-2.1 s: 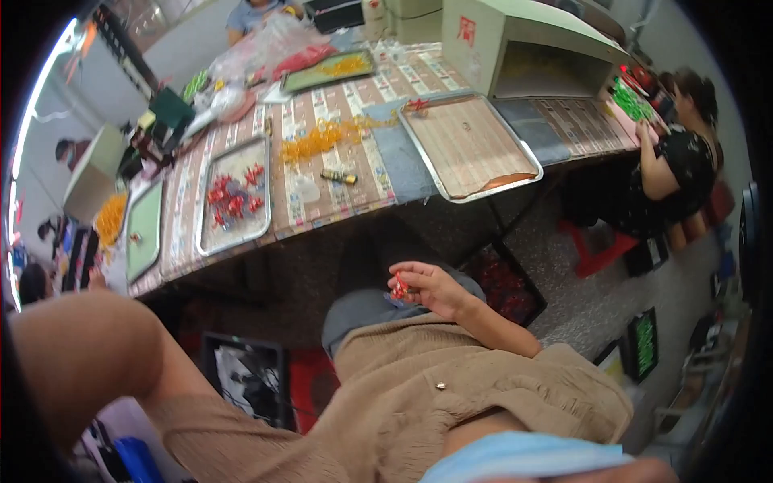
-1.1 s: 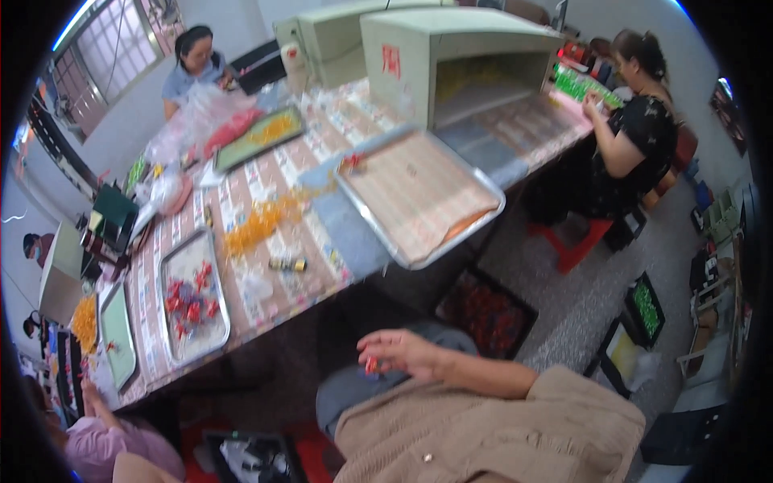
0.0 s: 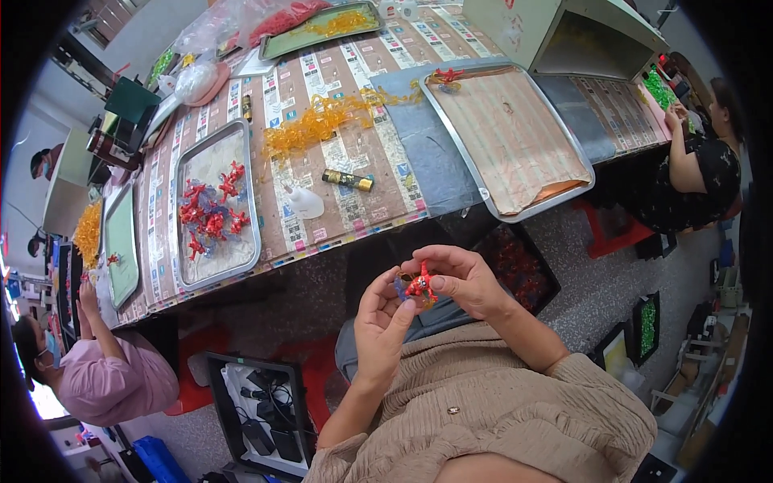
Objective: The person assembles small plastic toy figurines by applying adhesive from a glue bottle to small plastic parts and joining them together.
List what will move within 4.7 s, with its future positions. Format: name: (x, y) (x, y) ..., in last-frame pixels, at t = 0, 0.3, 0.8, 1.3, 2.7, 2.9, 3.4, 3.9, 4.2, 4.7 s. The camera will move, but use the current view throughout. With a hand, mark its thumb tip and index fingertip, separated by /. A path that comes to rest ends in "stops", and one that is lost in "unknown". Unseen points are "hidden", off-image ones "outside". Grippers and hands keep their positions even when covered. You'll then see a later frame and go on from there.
red figurine with blue base and yellow swirl: (417, 286) (407, 282) (408, 283) (408, 278) (428, 276) (429, 275) (470, 220) (477, 75) (465, 76) (465, 76)
left hand: (411, 299)/(397, 270) (408, 301)/(391, 271) (395, 296)/(390, 270) (402, 295)/(393, 270) (420, 294)/(416, 276) (417, 291)/(417, 276) (427, 292)/(424, 269) (377, 313)/(377, 299) (354, 316)/(353, 301) (197, 244)/(185, 235)
right hand: (432, 283)/(415, 252) (429, 283)/(415, 250) (434, 286)/(426, 279) (436, 279)/(430, 258) (440, 268)/(429, 268) (441, 267)/(431, 266) (483, 217)/(474, 211) (477, 76)/(476, 72) (484, 70)/(486, 59) (460, 259)/(452, 249)

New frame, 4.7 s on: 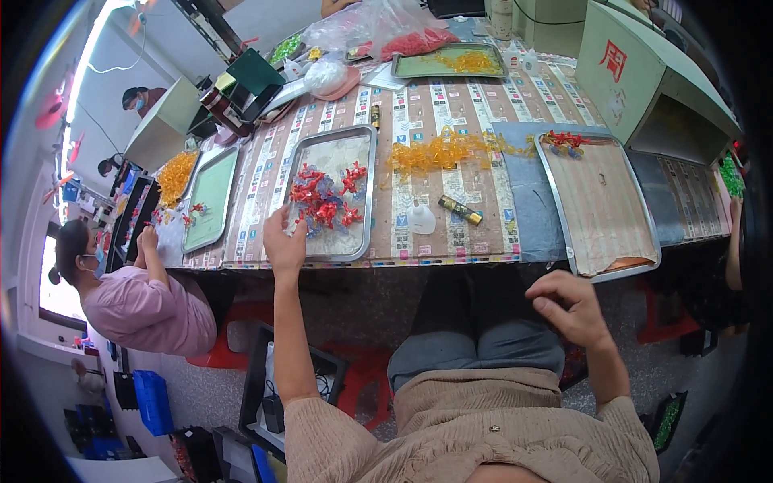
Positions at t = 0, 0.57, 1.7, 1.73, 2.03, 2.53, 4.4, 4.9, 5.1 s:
red figurine with blue base: (300, 225) (314, 250) (452, 300) (454, 301) (469, 310) (451, 297) (460, 301) (465, 301) (467, 303)
white glue bottle: (420, 219) (420, 219) (487, 299) (489, 299) (500, 299) (516, 304) (532, 316) (529, 321) (528, 321)
left hand: (299, 223)/(290, 211) (316, 250)/(310, 238) (457, 311)/(439, 274) (461, 312)/(442, 274) (470, 322)/(468, 291) (459, 316)/(454, 290) (471, 322)/(462, 297) (465, 318)/(467, 301) (467, 320)/(470, 304)
right hand: (538, 302)/(534, 292) (461, 265)/(458, 245) (469, 310)/(475, 282) (470, 309)/(476, 283) (480, 310)/(483, 290) (505, 316)/(508, 280) (516, 329)/(532, 303) (512, 335)/(530, 308) (510, 337)/(528, 308)

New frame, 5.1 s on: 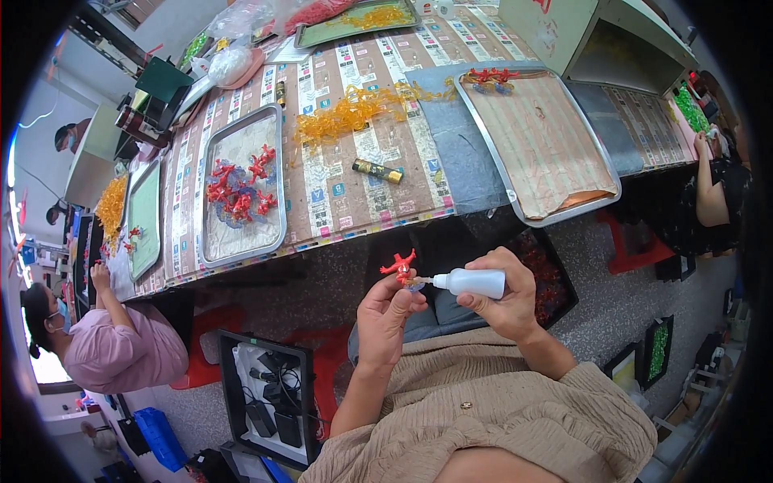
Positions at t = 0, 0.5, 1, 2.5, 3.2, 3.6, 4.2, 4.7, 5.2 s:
red figurine with blue base: (403, 272) (406, 273) (400, 273) (365, 275) (365, 280) (366, 277) (400, 262) (417, 266) (426, 269)
white glue bottle: (473, 283) (471, 284) (471, 283) (350, 187) stops
curved translucent yellow plastic piece: hidden hidden hidden hidden hidden (414, 119) (416, 250) (419, 276) (410, 278)
left hand: (406, 291)/(408, 271) (408, 291)/(409, 275) (418, 292)/(397, 277) (356, 289)/(365, 277) (357, 293)/(365, 280) (357, 290)/(367, 277) (390, 282)/(401, 263) (406, 286)/(416, 267) (415, 291)/(423, 272)
right hand: (456, 303)/(470, 268) (455, 301)/(469, 270) (454, 299)/(470, 269) (353, 203)/(353, 175) (411, 111)/(403, 105) (418, 127)/(415, 124) (437, 275)/(430, 258) (442, 283)/(436, 268) (441, 287)/(435, 274)

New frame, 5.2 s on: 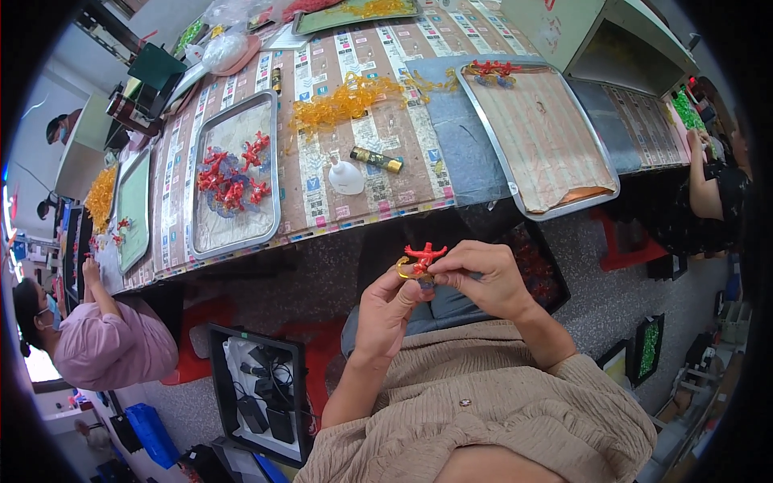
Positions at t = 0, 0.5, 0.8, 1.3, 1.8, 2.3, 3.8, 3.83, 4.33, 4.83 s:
red figurine with blue base: (425, 261) (422, 262) (419, 264) (418, 266) (419, 264) (426, 266) (440, 274) stops
curved translucent yellow plastic piece: (409, 270) (406, 271) (406, 276) (407, 275) (408, 276) (416, 281) (425, 287) stops
left hand: (415, 283)/(422, 264) (411, 282)/(422, 267) (410, 286)/(422, 275) (412, 287)/(423, 276) (417, 287)/(424, 272) (428, 292)/(428, 271) (444, 295)/(445, 280) (444, 295)/(445, 282) (437, 290)/(428, 262) (437, 289)/(431, 272)
right hand: (442, 279)/(436, 267) (436, 277)/(432, 265) (437, 279)/(431, 268) (438, 276)/(433, 266) (440, 277)/(435, 264) (439, 279)/(445, 270) (446, 288)/(456, 283) (445, 287)/(456, 283) (435, 291)/(440, 276) (448, 286)/(450, 272)

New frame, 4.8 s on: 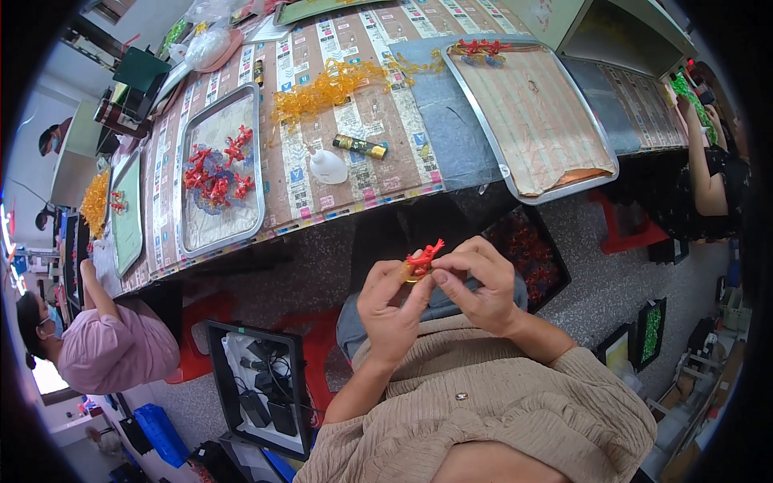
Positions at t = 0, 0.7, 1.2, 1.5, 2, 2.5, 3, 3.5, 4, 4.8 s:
left hand: (427, 279)/(421, 260) (422, 291)/(424, 264) (429, 295)/(428, 270) (432, 292)/(429, 271) (417, 285)/(421, 264) (410, 285)/(419, 261) (413, 285)/(417, 261) (422, 284)/(426, 264) (417, 278)/(428, 260) (408, 271)/(425, 265)
right hand: (438, 275)/(439, 260) (437, 287)/(441, 274) (437, 289)/(443, 276) (436, 289)/(443, 276) (438, 288)/(436, 276) (439, 281)/(434, 272) (442, 276)/(439, 270) (438, 278)/(443, 273) stops

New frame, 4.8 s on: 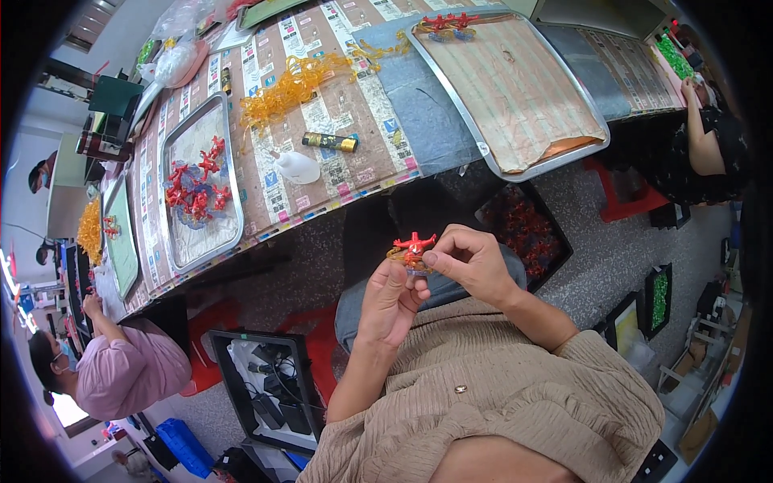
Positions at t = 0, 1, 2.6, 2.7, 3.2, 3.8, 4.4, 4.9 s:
red figurine with blue base: (414, 250) (413, 237) (416, 231) (414, 232) (413, 235) (411, 240) (418, 245) (414, 248)
curved translucent yellow plastic piece: (402, 258) (421, 250) (427, 243) (426, 245) (414, 247) (401, 249) (410, 257) (403, 259)
left hand: (392, 265)/(411, 256) (416, 260)/(405, 239) (423, 254)/(411, 237) (423, 256)/(411, 240) (423, 258)/(408, 238) (419, 258)/(411, 246) (413, 268)/(418, 243) (416, 272)/(413, 244)
right hand: (428, 258)/(434, 261) (422, 256)/(427, 251) (424, 251)/(437, 244) (423, 254)/(429, 236) (422, 258)/(425, 240) (426, 250)/(429, 230) (434, 247)/(437, 235) (433, 251)/(434, 229)

